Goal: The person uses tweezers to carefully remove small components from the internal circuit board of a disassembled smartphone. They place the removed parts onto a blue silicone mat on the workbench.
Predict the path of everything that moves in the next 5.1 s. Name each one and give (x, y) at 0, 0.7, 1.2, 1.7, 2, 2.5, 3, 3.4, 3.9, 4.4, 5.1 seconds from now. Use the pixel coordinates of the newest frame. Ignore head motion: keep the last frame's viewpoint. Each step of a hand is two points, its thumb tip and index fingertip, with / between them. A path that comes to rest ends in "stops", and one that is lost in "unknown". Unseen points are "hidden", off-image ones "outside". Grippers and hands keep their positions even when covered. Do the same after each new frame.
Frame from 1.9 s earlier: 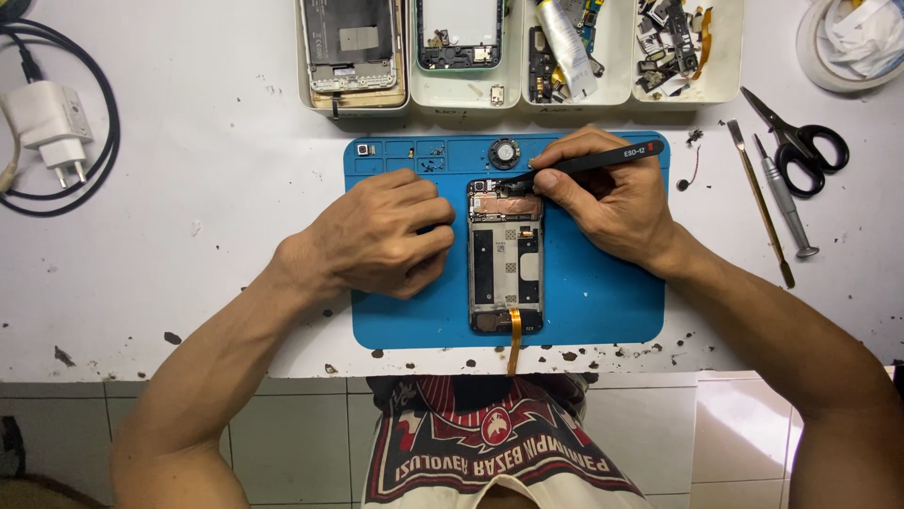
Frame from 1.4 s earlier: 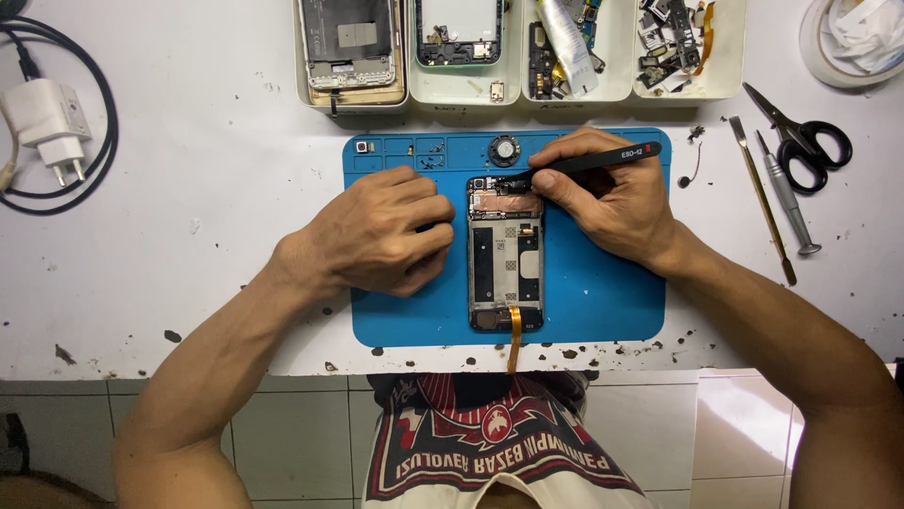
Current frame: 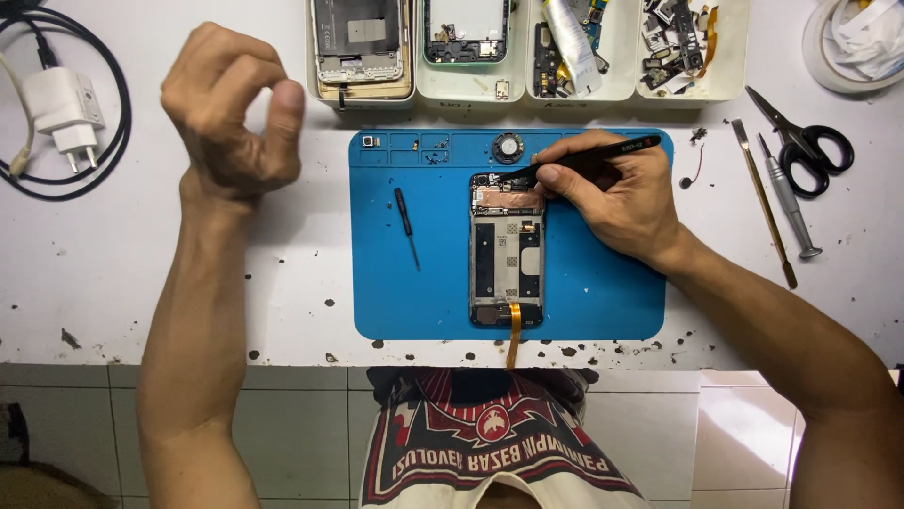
black tweezers: (585, 158) (583, 152) (579, 150) (579, 147) (579, 144) (580, 141) (589, 137) (579, 165) (582, 166) (583, 161) (578, 168)
left hand: (290, 85)/(279, 91) (454, 231)/(485, 199) (453, 233)/(484, 198) (454, 234)/(482, 199) (456, 239)/(483, 198) (457, 238)/(485, 199) (457, 242)/(489, 199) stops
right hand: (543, 171)/(542, 159) (540, 165)/(540, 156) (538, 161)/(538, 158) (539, 161)/(538, 155) (539, 159)/(539, 155) (542, 152)/(542, 151) (550, 148)/(550, 145) (533, 179)/(536, 164) (540, 173)/(540, 163) (543, 170)/(543, 158) (536, 177)/(531, 165)

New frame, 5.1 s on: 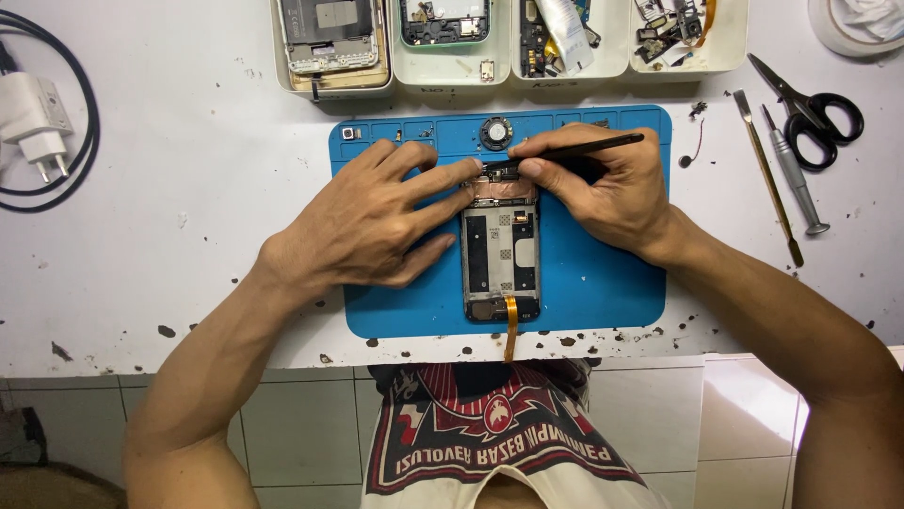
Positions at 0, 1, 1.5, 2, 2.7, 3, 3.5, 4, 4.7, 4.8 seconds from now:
black tweezers: (568, 151) (563, 204) (562, 185) (559, 160) (554, 123) (552, 141) (554, 131) (557, 120) (586, 103) (586, 106)
left hand: (449, 239)/(472, 190) (456, 230)/(472, 189) (456, 229)/(473, 190) (444, 222)/(452, 200) (448, 226)/(474, 188) (453, 224)/(470, 191) (444, 224)/(465, 191) (448, 225)/(472, 189) (451, 226)/(475, 188) (451, 229)/(468, 191)
right hand: (524, 163)/(518, 150) (517, 204)/(515, 194) (515, 193)/(513, 177) (473, 196)/(471, 199) (515, 140)/(498, 145) (513, 158)/(501, 145) (488, 181)/(461, 172) (515, 138)/(501, 140) (546, 123)/(532, 112) (546, 123)/(534, 117)

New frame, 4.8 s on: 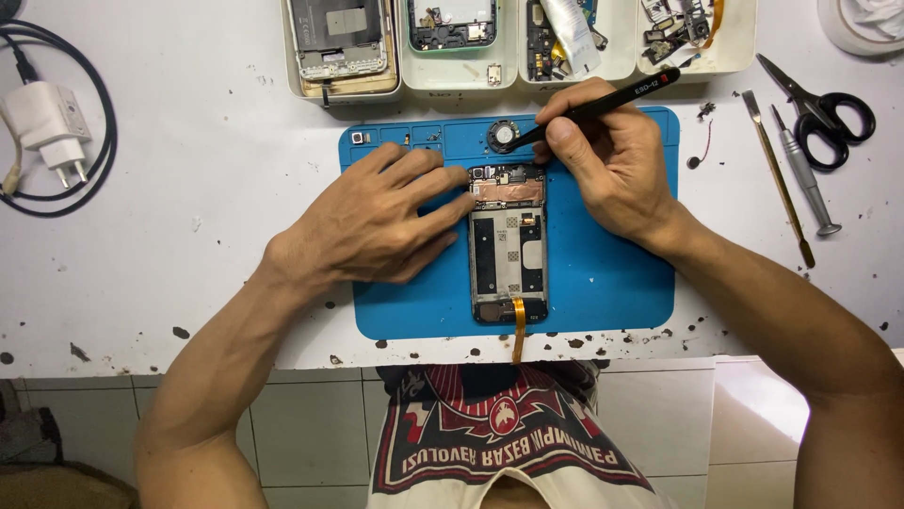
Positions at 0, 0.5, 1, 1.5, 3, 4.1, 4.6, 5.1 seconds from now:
black tweezers: (593, 109) (590, 105) (586, 111) (588, 111) (577, 121) (573, 122) (575, 125) (565, 122)
left hand: (459, 231)/(475, 193) (431, 180)/(415, 190) (436, 190)/(475, 180) (455, 226)/(489, 209) (435, 225)/(406, 237) (441, 233)/(419, 231) (458, 247)/(473, 188) (458, 253)/(473, 190)
right hand: (553, 126)/(542, 120) (556, 121)/(543, 118) (551, 127)/(538, 123) (552, 125)/(539, 124) (538, 136)/(530, 135) (535, 136)/(526, 132) (537, 138)/(530, 139) (526, 136)/(520, 135)

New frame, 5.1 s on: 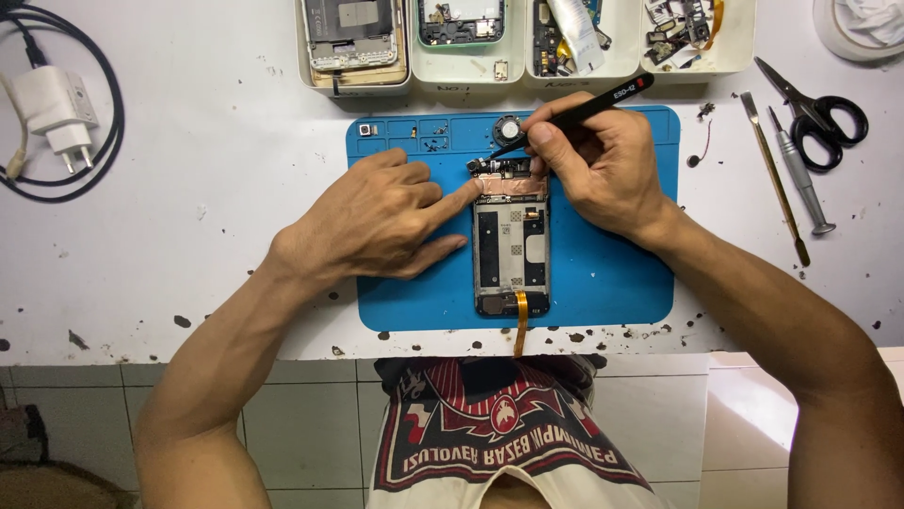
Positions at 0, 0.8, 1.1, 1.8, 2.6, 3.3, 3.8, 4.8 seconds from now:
black tweezers: (571, 117) (500, 102) (469, 99) (566, 90) (627, 107) (635, 102) (636, 102) (626, 117)
small square camera module: (476, 165) (413, 137) (396, 130) stops
left hand: (463, 247)/(478, 185) (283, 65)/(295, 84) (291, 70)/(298, 86) (310, 83)/(316, 96) (476, 193)/(478, 175) (490, 229)/(493, 170) (487, 222)/(497, 179) (466, 208)/(482, 188)
right hand: (533, 130)/(526, 130) (458, 115)/(455, 111) (427, 107)/(431, 107) (520, 102)/(518, 89) (578, 128)/(580, 117) (587, 119)/(590, 99) (592, 120)/(597, 102) (575, 145)/(578, 128)

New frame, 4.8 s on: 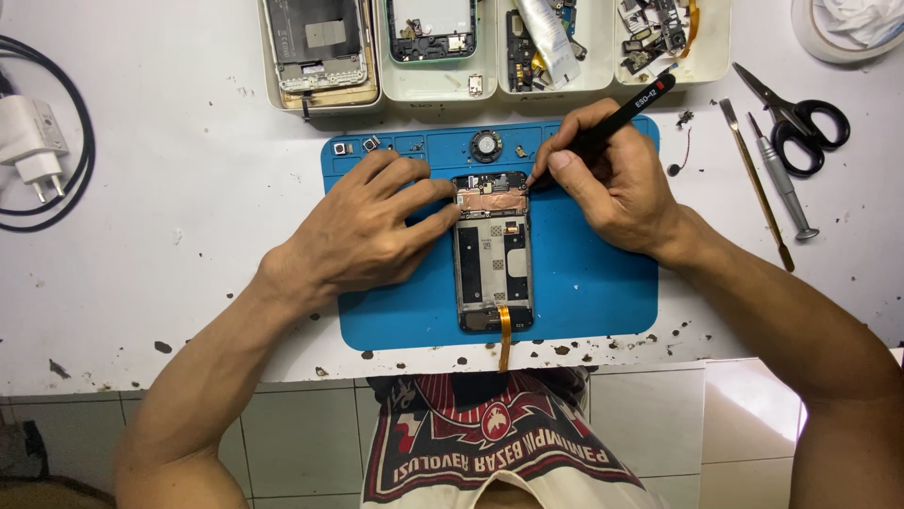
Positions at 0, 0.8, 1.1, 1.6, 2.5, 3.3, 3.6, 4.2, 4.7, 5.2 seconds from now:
black tweezers: (603, 130) (601, 129) (601, 133) (601, 132) (511, 216) (290, 291) (339, 291) (388, 289) (410, 318) (410, 318)
small black screwdriver: hidden hidden hidden hidden hidden hidden (365, 234) (430, 171) (544, 166) (553, 172)
left hand: (446, 225)/(460, 205) (444, 227)/(460, 205) (445, 226)/(459, 206) (446, 228)/(458, 206) (479, 231)/(491, 206) (293, 234)/(290, 259) (344, 237)/(336, 260) (390, 238)/(356, 272) (471, 208)/(485, 173) (485, 204)/(490, 172)
right hand: (553, 159)/(556, 142) (553, 155)/(555, 142) (550, 160)/(553, 146) (551, 160)/(554, 146) (487, 263)/(489, 226) (361, 254)/(349, 214) (384, 238)/(372, 218) (442, 178)/(417, 150) (545, 157)/(547, 151) (536, 164)/(533, 159)

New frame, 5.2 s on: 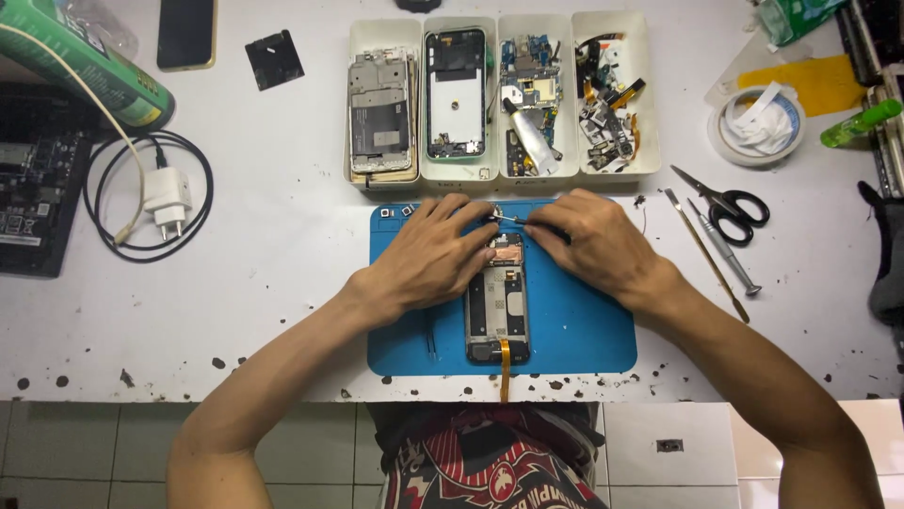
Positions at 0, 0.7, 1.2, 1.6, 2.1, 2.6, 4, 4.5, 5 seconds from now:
small black screwdriver: (540, 226) (539, 265) (531, 284) (549, 235) (534, 203) (527, 213) (510, 219) (504, 226) (503, 225)
left hand: (491, 251)/(495, 231) (480, 260)/(492, 228) (483, 281)/(489, 272) (479, 276)/(479, 271) stops
right hand: (529, 225)/(527, 222) (541, 257)/(530, 255) (535, 301)/(531, 278) (564, 255)/(543, 258) (514, 206)/(507, 209) (513, 212)/(513, 208) (503, 227)/(497, 200) (498, 225)/(489, 209) (505, 223)/(491, 209)

